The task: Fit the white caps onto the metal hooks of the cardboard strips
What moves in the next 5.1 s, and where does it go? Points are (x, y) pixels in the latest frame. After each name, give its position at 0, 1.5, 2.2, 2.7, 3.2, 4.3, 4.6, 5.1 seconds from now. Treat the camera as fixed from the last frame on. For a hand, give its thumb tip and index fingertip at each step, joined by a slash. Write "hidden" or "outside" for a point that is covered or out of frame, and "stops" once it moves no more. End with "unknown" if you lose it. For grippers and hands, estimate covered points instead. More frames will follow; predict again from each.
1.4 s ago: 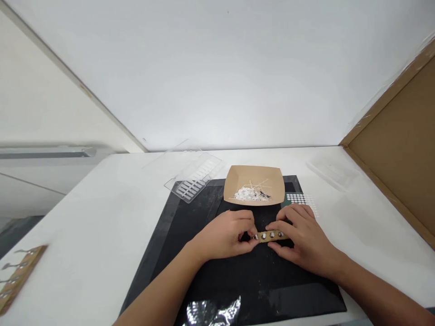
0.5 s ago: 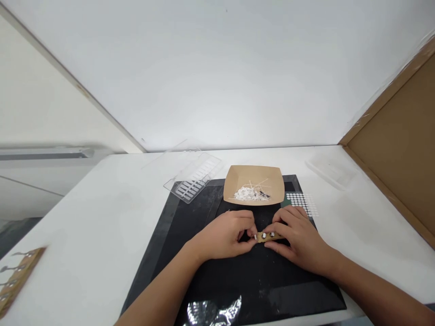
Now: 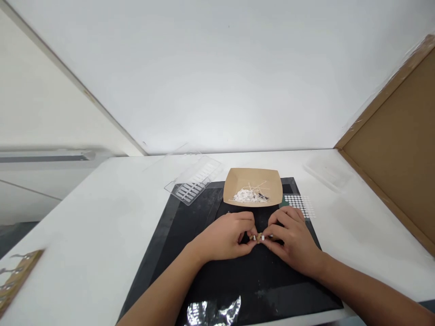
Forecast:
small white-tipped metal peg: (262, 238) (271, 237) (271, 240) (271, 237) (271, 231) (268, 236) (268, 235) (271, 234)
left hand: (251, 243)/(255, 242) (266, 240)/(271, 240) (262, 239)/(264, 240) (265, 236)/(265, 237) (265, 235)/(271, 234) (266, 240)/(260, 243) (272, 240)/(263, 242) (273, 239)/(269, 238)
right hand: (262, 235)/(265, 237) (272, 236)/(269, 226) (270, 245)/(269, 222) (269, 242)/(270, 244) (274, 232)/(273, 239) (273, 237)/(270, 243) (273, 236)/(271, 246) (275, 234)/(271, 241)

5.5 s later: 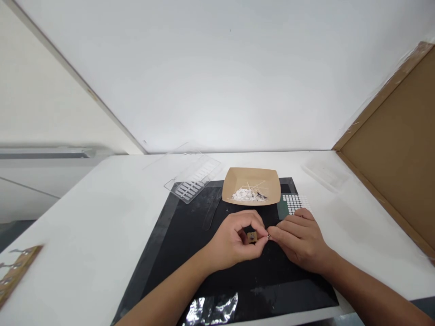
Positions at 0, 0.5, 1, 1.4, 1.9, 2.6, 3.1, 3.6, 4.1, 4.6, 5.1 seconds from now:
small white-tipped metal peg: (269, 236) (267, 244) (269, 228) (269, 229) (268, 227) (264, 232) (265, 231) (268, 229) stops
left hand: (266, 243)/(265, 240) (262, 244)/(266, 246) (265, 231)/(271, 229) (265, 231)/(271, 230) (266, 231)/(269, 233) (261, 235)/(258, 238) (271, 236)/(265, 236) (272, 233)/(270, 232) (273, 231)/(269, 235) (272, 228)/(268, 234) (248, 205)/(251, 207)
right hand: (274, 230)/(270, 235) (270, 246)/(269, 248) (274, 227)/(273, 231) (275, 226)/(273, 230) (275, 225)/(272, 228) (270, 229)/(267, 233) (272, 229)/(268, 232) (273, 228)/(268, 231) (273, 227)/(267, 229) (274, 227)/(269, 232) (271, 231)/(265, 232)

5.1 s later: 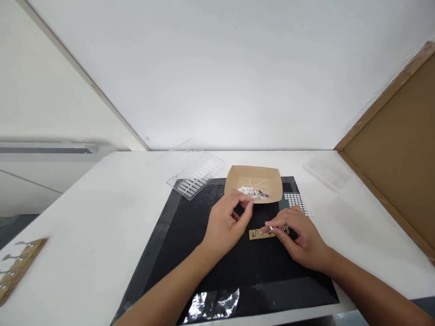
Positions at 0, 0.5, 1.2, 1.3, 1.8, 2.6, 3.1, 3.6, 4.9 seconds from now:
small white-tipped metal peg: (271, 228) (271, 224) (266, 228) (265, 231) (263, 232) (262, 234) (262, 234) (262, 234) hidden
small white-tipped metal peg: hidden (271, 231) (271, 231) (271, 231) (271, 231) (271, 231) (274, 227) (276, 241) (271, 236)
left hand: (251, 202)/(253, 204) (235, 190)/(241, 186) (262, 249)/(258, 229) (261, 248)/(257, 230) (259, 241)/(256, 234) (258, 242)/(256, 235) (258, 243)/(255, 234) (268, 244)/(278, 235) (267, 235)/(271, 237)
right hand: (273, 228)/(267, 229) (273, 225)/(268, 225) (265, 228)/(263, 229) (264, 230)/(262, 230) (263, 233)/(263, 232) (265, 233)/(268, 232) (269, 226)/(274, 230) (270, 248)/(291, 230) (267, 240)/(272, 236)

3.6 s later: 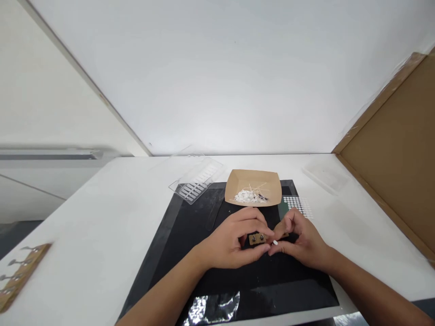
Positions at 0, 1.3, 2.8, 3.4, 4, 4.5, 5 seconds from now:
small white-tipped metal peg: (275, 243) (270, 238) (269, 236) (268, 238) (269, 237) (271, 231) (270, 235)
left hand: (267, 246)/(277, 237) (267, 238)/(270, 240) (261, 231)/(262, 237) (262, 228)/(259, 241) (258, 238)/(256, 243) (264, 234)/(265, 233) (262, 236)/(260, 237)
right hand: (270, 250)/(290, 232) (267, 243)/(271, 238) (269, 236)/(273, 243) (267, 236)/(274, 246) (268, 239)/(269, 244) (272, 234)/(271, 242) (270, 236)/(271, 241)

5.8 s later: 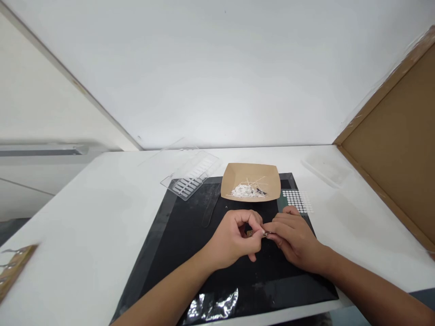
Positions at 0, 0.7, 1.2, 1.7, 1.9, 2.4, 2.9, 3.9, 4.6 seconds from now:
small white-tipped metal peg: (266, 234) (267, 232) (265, 231) (265, 231) (267, 229) (275, 224) (271, 229) stops
left hand: (268, 241)/(258, 239) (269, 232)/(256, 235) (264, 221)/(252, 230) (241, 195)/(243, 196) (241, 192)/(244, 192) (252, 212)/(258, 207) (262, 249)/(263, 228) (261, 239)/(256, 235) (261, 240)/(257, 235)
right hand: (270, 232)/(263, 235) (269, 227)/(262, 229) (268, 225)/(261, 227) (268, 228)/(259, 227) (268, 227)/(259, 225) (274, 219)/(267, 222) (270, 227)/(266, 227) (267, 232)/(269, 233) (269, 232)/(270, 233)

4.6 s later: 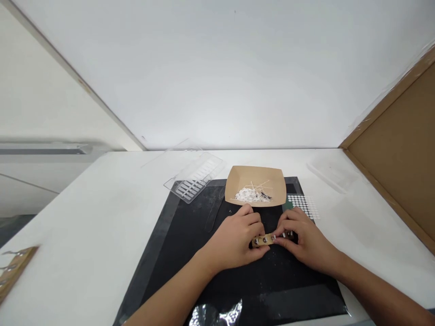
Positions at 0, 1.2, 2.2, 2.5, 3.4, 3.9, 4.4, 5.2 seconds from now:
small white-tipped metal peg: (283, 235) (286, 226) (278, 246) (276, 243) (278, 238) (277, 238) (276, 238) (274, 246)
left hand: (266, 246)/(262, 241) (266, 248)/(262, 240) (277, 248)/(279, 251) (274, 241)/(277, 243) (270, 234)/(276, 237) (271, 237)/(275, 243) (270, 239)/(273, 246) (266, 249)/(260, 255)
right hand: (274, 238)/(275, 239) (284, 225)/(287, 230) (273, 251)/(278, 244) (275, 247)/(276, 246) (279, 241)/(279, 244) (279, 241)/(281, 244) (278, 244)/(278, 245) (275, 250)/(273, 250)

